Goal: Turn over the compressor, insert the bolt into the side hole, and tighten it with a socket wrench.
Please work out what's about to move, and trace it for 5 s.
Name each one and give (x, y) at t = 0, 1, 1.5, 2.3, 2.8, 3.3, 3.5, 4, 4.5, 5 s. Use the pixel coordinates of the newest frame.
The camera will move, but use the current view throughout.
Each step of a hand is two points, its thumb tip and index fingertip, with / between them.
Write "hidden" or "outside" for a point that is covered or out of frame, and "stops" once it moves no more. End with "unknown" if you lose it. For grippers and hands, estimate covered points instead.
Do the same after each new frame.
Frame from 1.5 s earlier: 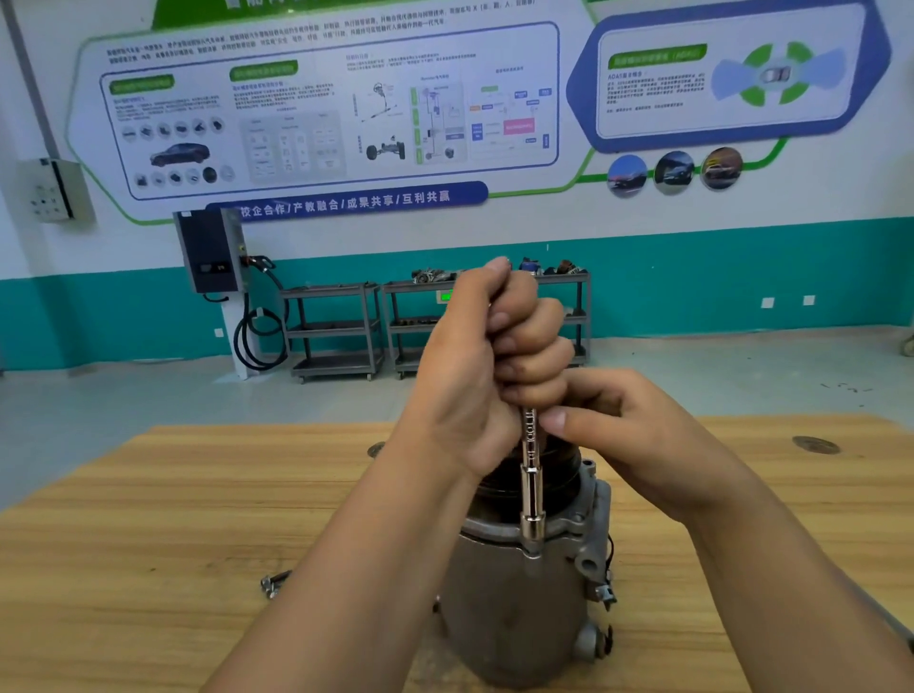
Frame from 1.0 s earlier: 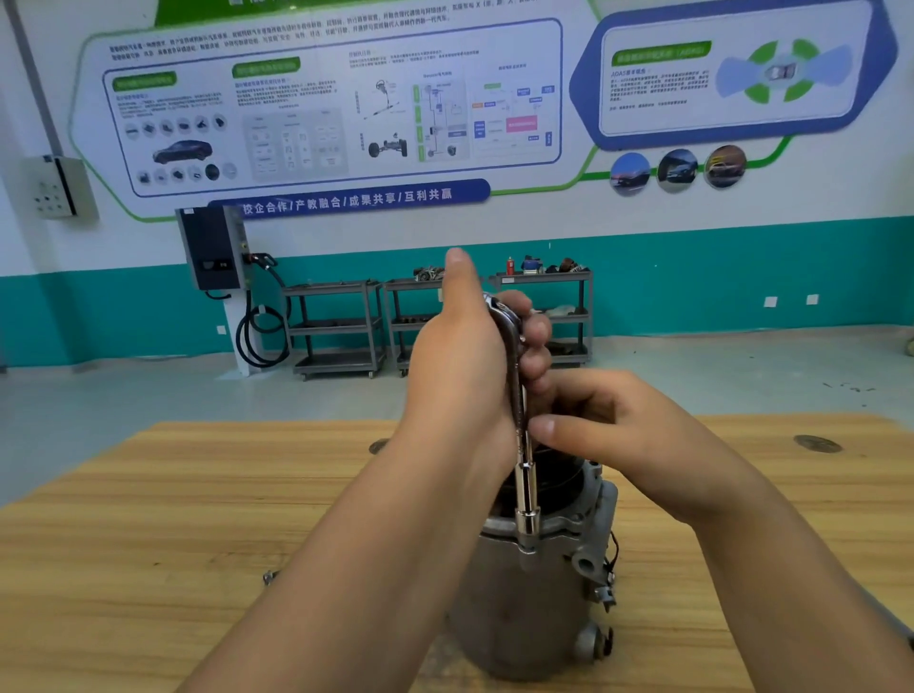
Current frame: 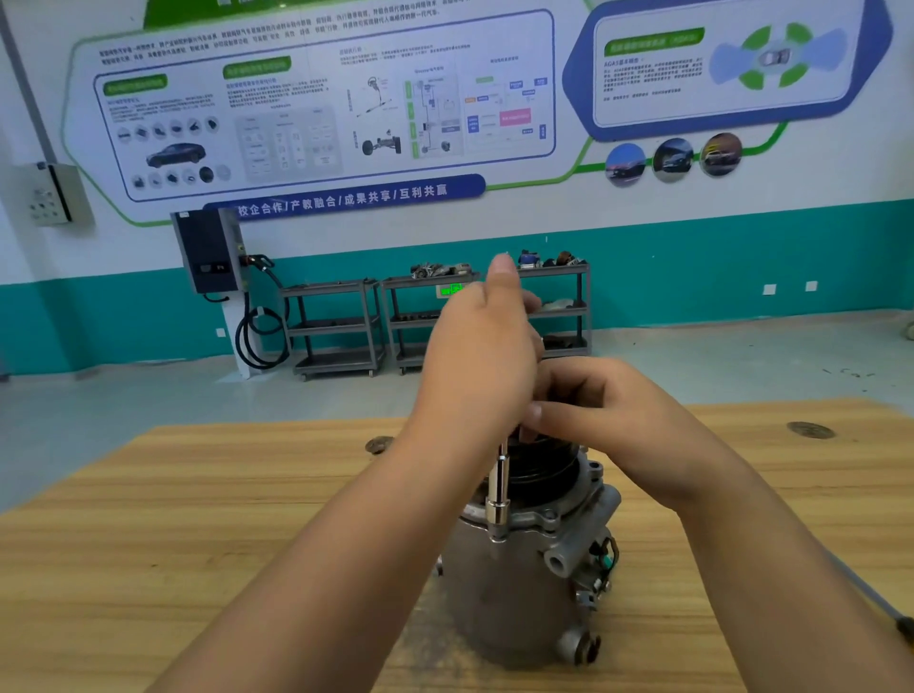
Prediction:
L-shaped chrome socket wrench: (500, 450) (466, 410) (490, 377) (510, 382) (517, 383) (528, 376) (529, 377) (544, 366) (542, 371) (537, 377)
short dark bolt with silver head: hidden hidden hidden hidden (413, 544) (521, 497) (527, 495) (516, 486) (522, 496) (517, 505)
left hand: (499, 253)/(540, 305) (474, 261)/(510, 302) (387, 310)/(428, 318) (292, 590)/(299, 588) (411, 541)/(416, 551) (532, 513)/(529, 497) (531, 508)/(525, 485) (535, 488)/(513, 480) (534, 495)/(519, 491) (532, 512)/(502, 481)
right hand: (516, 415)/(506, 421) (463, 434)/(463, 439) (469, 422)/(461, 421) (494, 394)/(485, 403) (505, 386)/(489, 394) (520, 376)/(498, 385) (519, 377)/(500, 382) (536, 369)/(516, 364) (540, 375)/(518, 362) (520, 382)/(512, 368)

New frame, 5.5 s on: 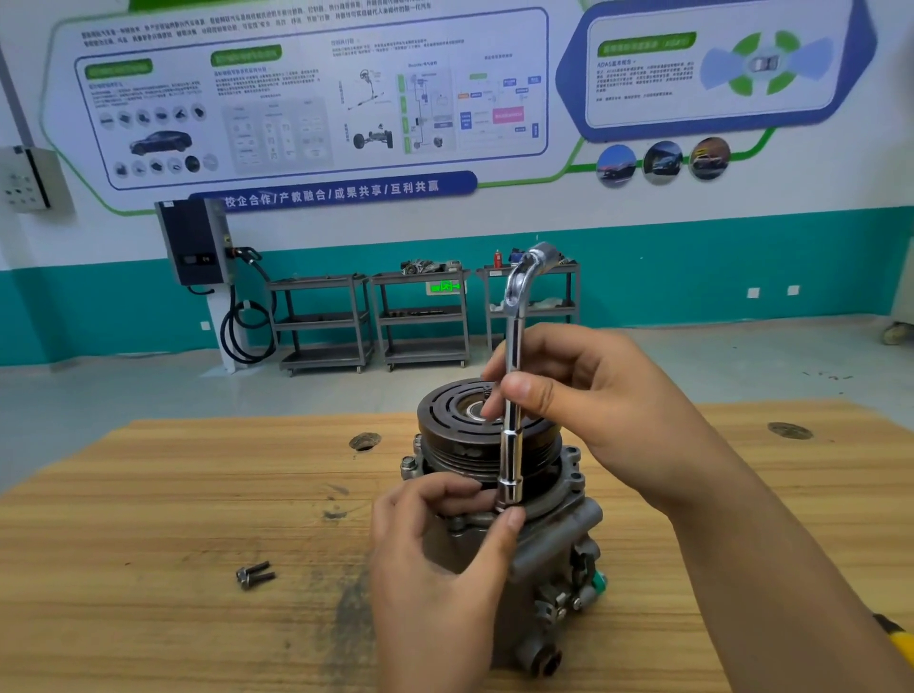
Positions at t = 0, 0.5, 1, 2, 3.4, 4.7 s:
L-shaped chrome socket wrench: (513, 372) (520, 374) (507, 380) (517, 387) (504, 392) (507, 396)
left hand: (517, 519)/(492, 488) (517, 522)/(499, 496) (515, 523)/(500, 496) (530, 522)/(502, 495) (529, 357)/(537, 356) (528, 361)/(545, 345)
right hand: (495, 379)/(480, 377) (507, 375)/(486, 372) (484, 379)/(487, 371) (502, 379)/(471, 394) (491, 416)/(469, 390) (484, 438)/(471, 393)

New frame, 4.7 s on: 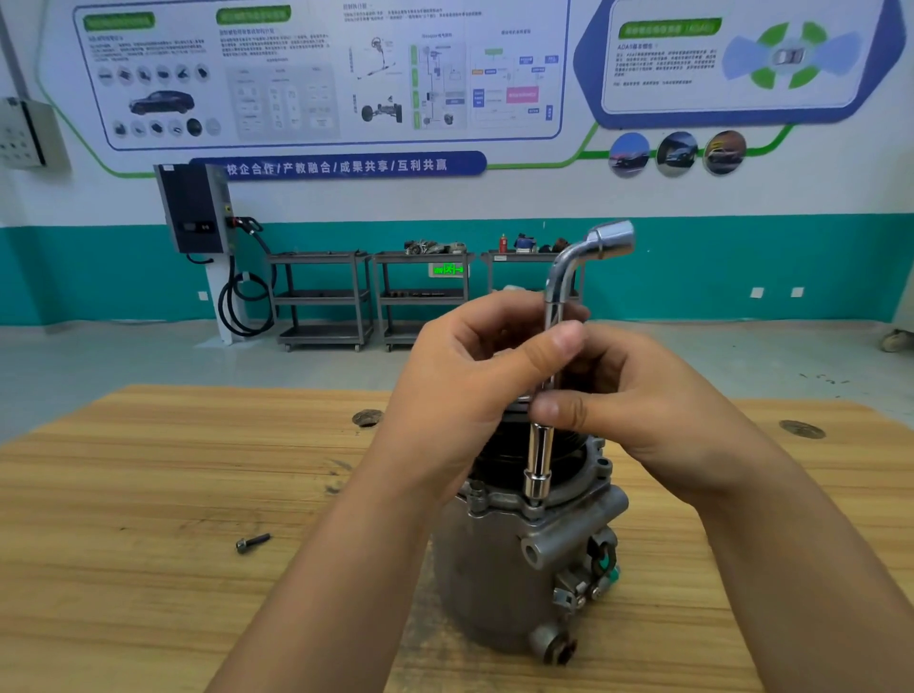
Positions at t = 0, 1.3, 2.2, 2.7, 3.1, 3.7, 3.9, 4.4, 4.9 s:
left hand: (575, 333)/(598, 316) (567, 338)/(602, 320) (579, 341)/(598, 335) (555, 327)/(598, 301) (545, 320)/(597, 305) (561, 331)/(589, 317) (549, 327)/(593, 316) (553, 325)/(567, 309) (562, 328)/(588, 316)
right hand: (520, 416)/(504, 367) (522, 412)/(500, 370) (523, 408)/(497, 358) (538, 397)/(506, 384) (538, 397)/(506, 368) (522, 406)/(503, 370) (532, 400)/(500, 359) (540, 397)/(504, 357) (526, 407)/(514, 379)

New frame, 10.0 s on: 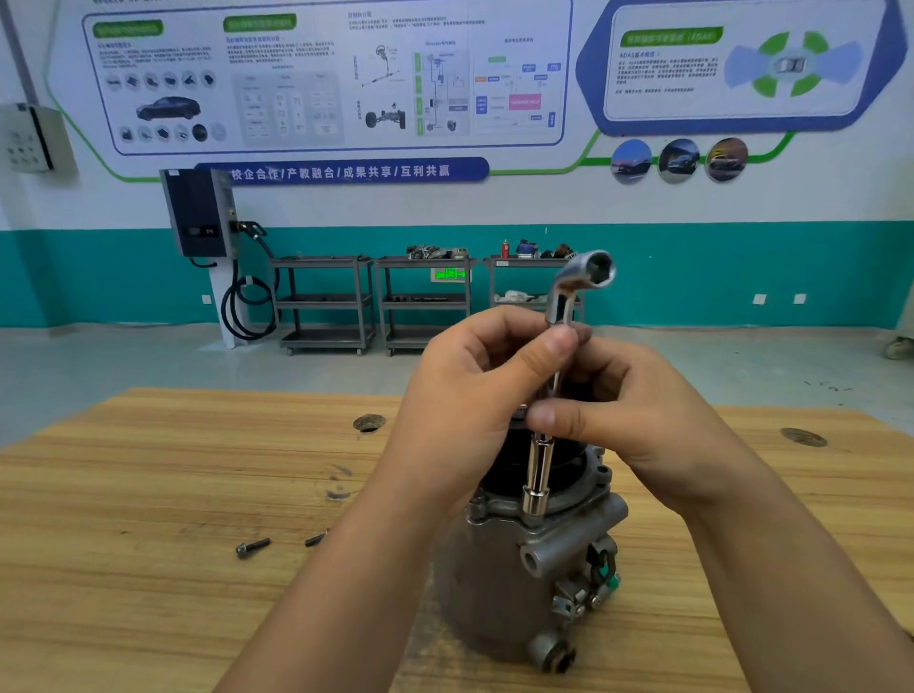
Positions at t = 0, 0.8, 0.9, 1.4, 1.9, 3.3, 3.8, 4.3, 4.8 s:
L-shaped chrome socket wrench: (550, 389) (532, 347) (534, 351) (542, 373) (549, 394) (513, 432) (492, 400) (460, 386) (496, 336)
grey metal compressor with black pulley: (516, 537) (544, 538) (545, 543) (558, 552) (544, 541) (547, 548) (542, 533) stops
left hand: (570, 341)/(588, 343) (585, 250)/(593, 256) (537, 198)/(588, 244) (490, 218)/(574, 272) (467, 210)/(568, 280) (573, 194)/(571, 296) (554, 210)/(527, 316) (529, 223)/(515, 314) (519, 127)/(527, 221)
right hand: (524, 419)/(507, 381) (527, 413)/(508, 383) (533, 408)/(513, 389) (528, 414)/(507, 398) (533, 406)/(526, 388) (537, 393)/(556, 409) (535, 384)/(546, 409) (527, 396)/(531, 405) (489, 416)/(473, 371)

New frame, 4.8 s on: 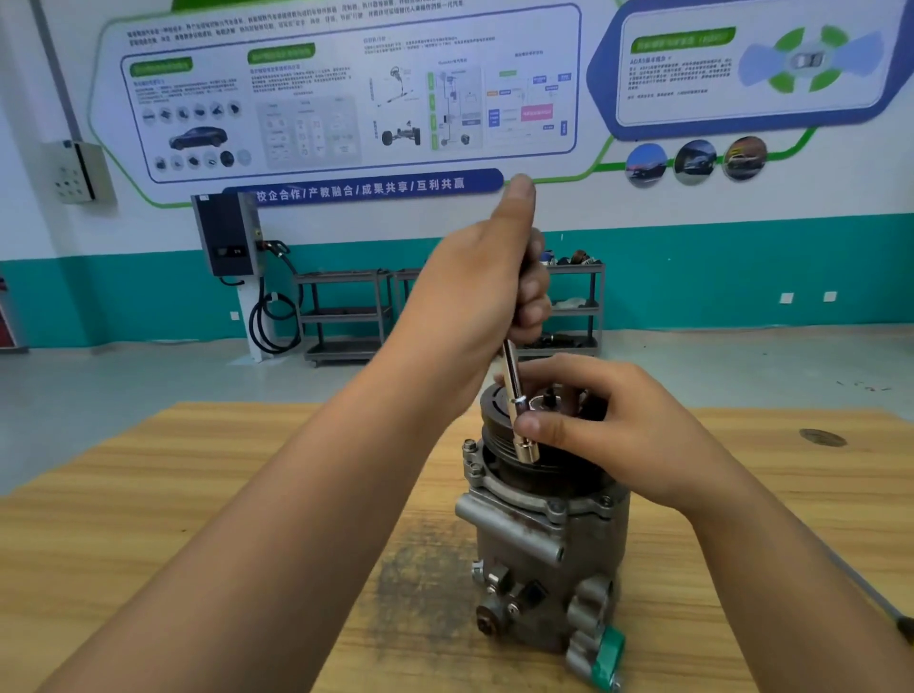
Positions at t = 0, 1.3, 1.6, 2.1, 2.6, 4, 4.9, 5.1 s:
L-shaped chrome socket wrench: (510, 350) (561, 377) (581, 376) (587, 374) (584, 371) (557, 382) (566, 388) (571, 388)
short dark bolt with silver head: hidden (413, 482) (543, 486) (552, 476) (556, 490) (557, 506) stops
left hand: (524, 177)/(533, 254) (417, 480)/(423, 476) (561, 506)/(553, 462) (555, 495)/(567, 480) (569, 505)/(549, 472) (593, 327)/(587, 317) (587, 331)/(610, 345) (588, 349)/(588, 347)
right hand: (506, 418)/(492, 380) (541, 387)/(529, 394) (578, 346)/(555, 361) (582, 339)/(563, 354) (591, 343)/(565, 348) (535, 406)/(532, 383) (558, 410)/(539, 391) (546, 420)/(536, 382)

